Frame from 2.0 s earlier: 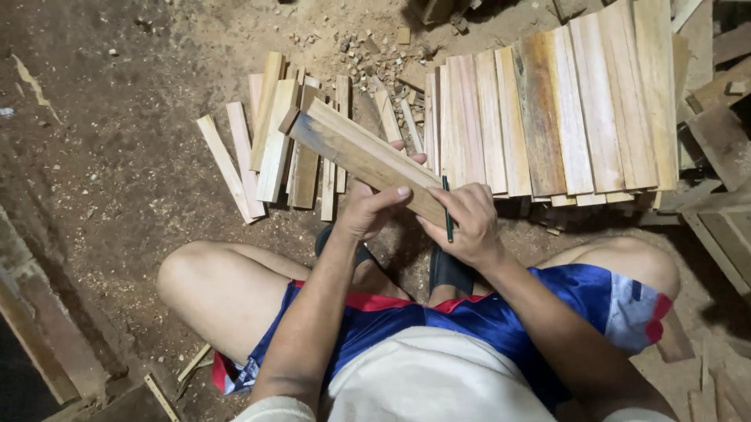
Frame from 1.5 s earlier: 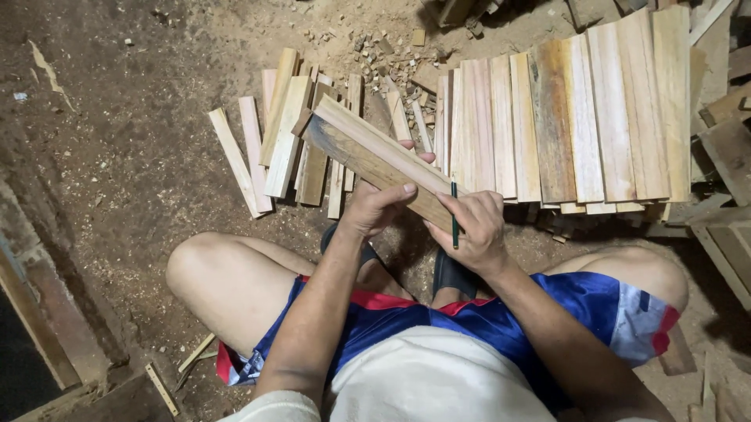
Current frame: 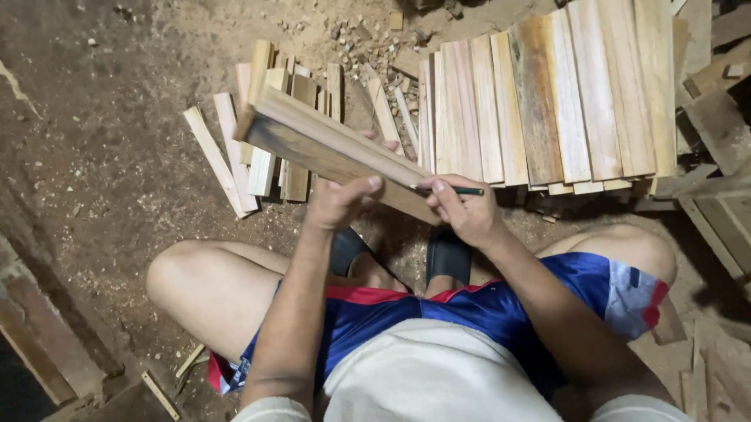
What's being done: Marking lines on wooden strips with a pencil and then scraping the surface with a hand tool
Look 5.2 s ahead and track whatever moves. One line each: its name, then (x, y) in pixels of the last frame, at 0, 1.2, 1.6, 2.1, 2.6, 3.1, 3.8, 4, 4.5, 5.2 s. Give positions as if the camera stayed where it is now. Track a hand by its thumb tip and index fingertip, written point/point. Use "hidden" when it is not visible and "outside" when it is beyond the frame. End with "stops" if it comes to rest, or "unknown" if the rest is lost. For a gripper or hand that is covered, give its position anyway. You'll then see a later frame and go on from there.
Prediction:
dark green pencil: (453, 190) (424, 160) (421, 167) (406, 159) (407, 166) (402, 159) (397, 164) (417, 178) (405, 190) (425, 169)
dark-stained wooden template with end block: (340, 166) (339, 150) (382, 150) (334, 148) (377, 139) (345, 141) (343, 139) (333, 142) (357, 131) (377, 115)
pale pink wooden strip: (346, 138) (393, 90) (386, 77) (386, 72) (383, 73) (392, 77) (351, 107) stops
narrow brown wooden strip: hidden hidden (360, 100) (360, 100) (354, 94) (363, 125) (338, 89) (339, 133) (307, 139) (313, 153)
light tan wooden strip: (385, 115) (385, 115) (366, 108) (337, 85) (317, 124) stops
left hand: (382, 180)/(372, 133) (360, 144)/(347, 140) (396, 159)/(375, 161) (342, 161)/(333, 159) (390, 142)/(373, 146) (363, 141)/(355, 142) (363, 130)/(355, 135) (352, 126)/(344, 128) (363, 142)/(351, 143) (368, 165)/(363, 146)
right hand: (437, 180)/(423, 181) (399, 161)/(420, 145) (397, 165)/(419, 149) (391, 158)/(411, 142) (392, 164)/(411, 147) (387, 164)/(407, 150) (381, 164)/(386, 152) (378, 184)/(414, 159) (374, 192)/(392, 171) (395, 189)/(414, 152)

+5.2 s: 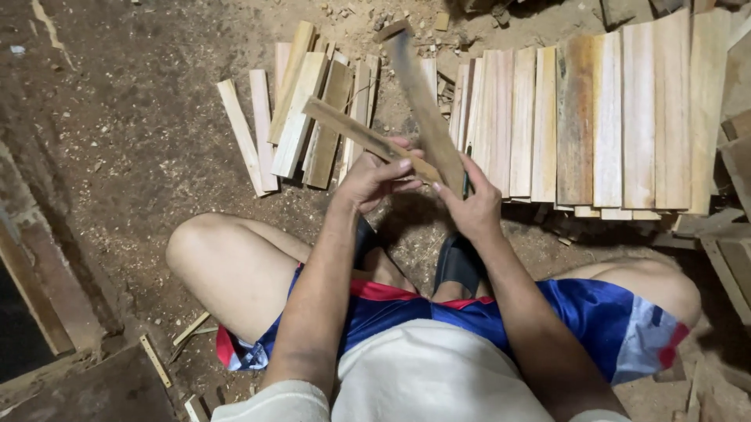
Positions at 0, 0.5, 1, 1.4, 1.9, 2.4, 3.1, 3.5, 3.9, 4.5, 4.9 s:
dark green pencil: (467, 172) (476, 182) (461, 181) (445, 188) (465, 178) (458, 182) (486, 189) (504, 184) (463, 175) (482, 172) (481, 162)
dark-stained wooden template with end block: (427, 111) (438, 116) (397, 130) (371, 160) (383, 165) (383, 158) (373, 154) (392, 160) (405, 172) (474, 112) (475, 110)
narrow brown wooden strip: (372, 142) (379, 142) (366, 142) (375, 143) (386, 144) (391, 132) (399, 128) (419, 134) (418, 139) (445, 125) (440, 125)
left hand: (412, 161)/(408, 141) (408, 166)/(407, 151) (413, 177)/(411, 157) (426, 188)/(418, 154) (428, 189)/(419, 160) (444, 198)/(440, 169) (411, 171)/(401, 141) (432, 185)/(425, 154) (450, 204)/(452, 176) (440, 160)/(435, 152) (430, 148)/(429, 143)
right hand: (434, 188)/(458, 154) (446, 184)/(465, 159) (427, 195)/(446, 164) (426, 201)/(432, 180) (456, 172)/(452, 151) (449, 162)/(431, 164) (474, 174)/(462, 182) (495, 166)/(478, 172) (448, 157)/(436, 162) (452, 166)/(471, 156) (459, 160)/(481, 145)

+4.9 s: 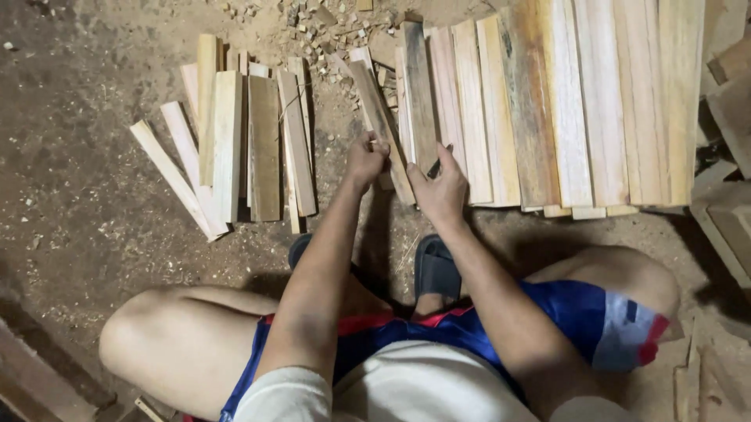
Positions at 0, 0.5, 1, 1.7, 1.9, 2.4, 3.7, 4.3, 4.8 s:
dark green pencil: (438, 164) (436, 161) (435, 160) (387, 192) (394, 193) (421, 208) (417, 249) (424, 251) (462, 231)
dark-stained wooden template with end block: (420, 103) (418, 93) (419, 88) (348, 136) (353, 128) (363, 151) (327, 242) (308, 239) (293, 236)
narrow brown wooden strip: (383, 131) (368, 111) (392, 118) stops
light tan wooden strip: (297, 141) (297, 141) (297, 141) (300, 150) (282, 164) (280, 247) (265, 337) (250, 336) (250, 343)
left hand: (384, 145)/(382, 137) (383, 132)/(380, 136) (385, 148)/(383, 148) (333, 174)/(320, 170) (337, 178)/(331, 171) (321, 196)/(317, 164) (369, 251)/(356, 212) (359, 259)/(345, 222) (338, 252)/(323, 212)
right hand: (413, 166)/(435, 142) (410, 163)/(436, 140) (407, 161)/(434, 136) (359, 197)/(379, 173) (362, 197)/(387, 170) (385, 227)/(405, 183) (407, 246)/(394, 209) (404, 233)/(389, 238) (452, 211)/(433, 213)

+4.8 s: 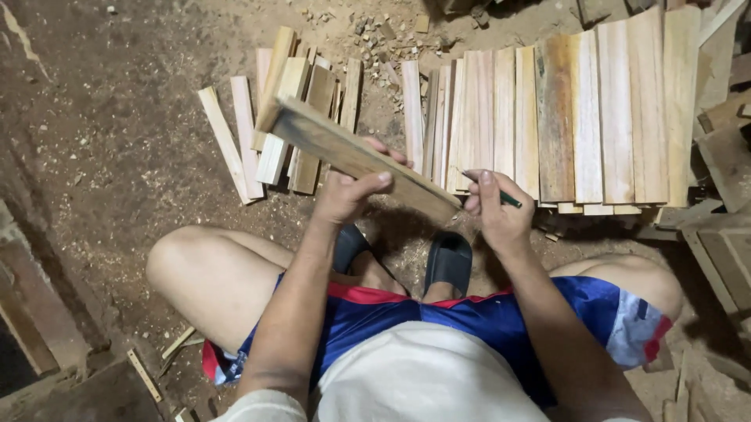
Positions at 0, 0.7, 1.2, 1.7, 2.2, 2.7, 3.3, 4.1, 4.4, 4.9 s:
dark green pencil: (492, 189) (470, 198) (448, 215) (472, 200) (457, 203) (475, 207) (438, 166) (458, 191) (432, 178) (418, 161)
dark-stained wooden template with end block: (358, 162) (375, 172) (381, 182) (382, 189) (380, 188) (362, 173) (406, 206) (382, 166) (359, 148) (366, 159)
light tan wooden strip: (368, 149) (376, 151) (385, 154) (386, 161) (385, 158) (374, 146) (393, 145) (407, 139) (407, 116) (415, 102)
left hand: (393, 178)/(384, 148) (412, 184)/(406, 153) (416, 202)/(415, 156) (414, 201)/(414, 157) (421, 208)/(422, 168) (395, 187)/(391, 145) (433, 234)/(433, 207) (379, 155)/(373, 152) (354, 141)/(350, 138) (363, 151)/(359, 150)
right hand: (486, 169)/(468, 173) (449, 180)/(439, 180) (418, 223)/(429, 198) (458, 194)/(453, 179) (440, 190)/(425, 196) (462, 197)/(448, 199) (416, 151)/(399, 150) (441, 179)/(443, 175) (400, 177)/(420, 163) (408, 157)/(428, 148)

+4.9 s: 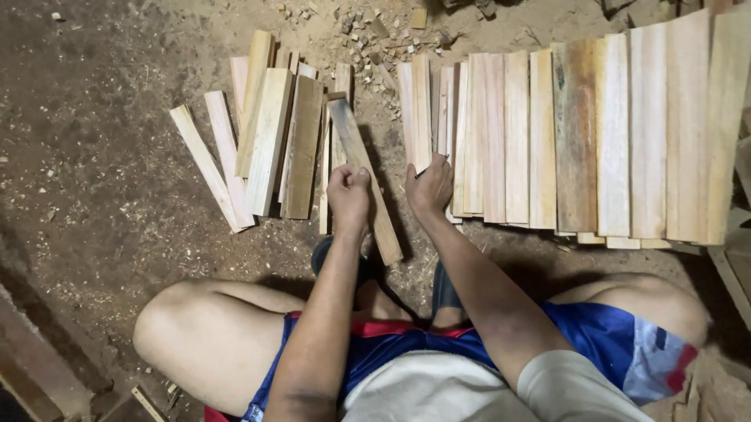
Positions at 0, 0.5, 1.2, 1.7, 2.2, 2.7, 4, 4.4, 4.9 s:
dark green pencil: (422, 171) (399, 210) (429, 203) (465, 243) (459, 284) (465, 292) (524, 268) (439, 254) (467, 278)
dark-stained wooden template with end block: (365, 179) (367, 172) (406, 139) (412, 169) (378, 235) (380, 237) (345, 251) (390, 238) (377, 242)
yellowish wooden strip: (325, 170) (325, 170) (343, 154) (357, 216) (375, 232) (382, 242) (358, 251) (370, 201) (381, 239)
left hand: (361, 171)/(356, 169) (366, 170)/(364, 168) (361, 180)/(356, 167) (395, 225)/(389, 191) (423, 272)/(413, 228) (421, 273)/(412, 232) (391, 268)/(374, 227) (431, 284)/(435, 263) (429, 284)/(416, 229)
right hand: (411, 167)/(433, 157) (377, 214)/(394, 193) (394, 204)/(417, 185) (425, 252)/(452, 214) (428, 283)/(443, 261) (436, 292)/(455, 263) (506, 241)/(486, 239) (412, 238)/(389, 232) (430, 281)/(445, 254)

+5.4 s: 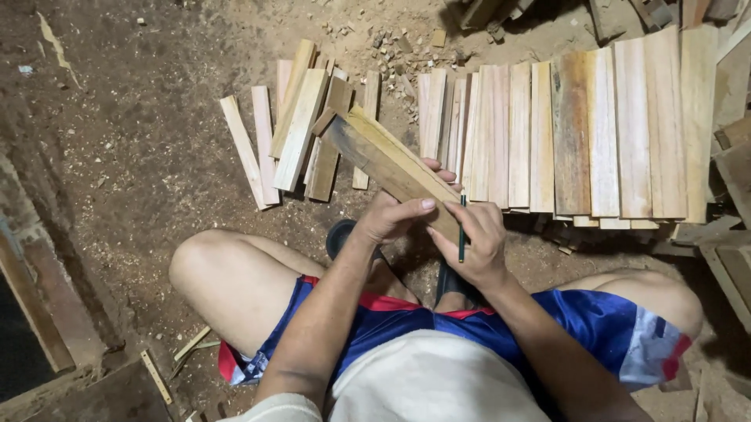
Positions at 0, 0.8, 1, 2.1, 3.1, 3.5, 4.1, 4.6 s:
dark green pencil: (461, 227) (465, 230) (473, 221) (492, 217) (470, 205) (454, 185) (455, 174) (430, 190)
dark-stained wooden template with end block: (393, 176) (392, 180) (394, 181) (374, 170) (400, 179) (420, 171) (426, 167) (406, 141)
yellowish wooden strip: (405, 156) (400, 155) (402, 158) (383, 146) (425, 143) (443, 129) (448, 130) (449, 130)
left hand: (436, 205)/(437, 161) (430, 203)/(432, 161) (431, 204)/(433, 163) (410, 187)/(410, 144) (412, 165)/(410, 159) (434, 160)/(428, 159) (439, 163)/(432, 163) (392, 121)/(393, 137)
right hand: (431, 226)/(445, 202) (435, 228)/(448, 205) (453, 216)/(458, 196) (477, 200)/(461, 206) (453, 192)/(454, 187) (450, 174)/(456, 167) (436, 189)/(444, 170) (406, 186)/(422, 181)

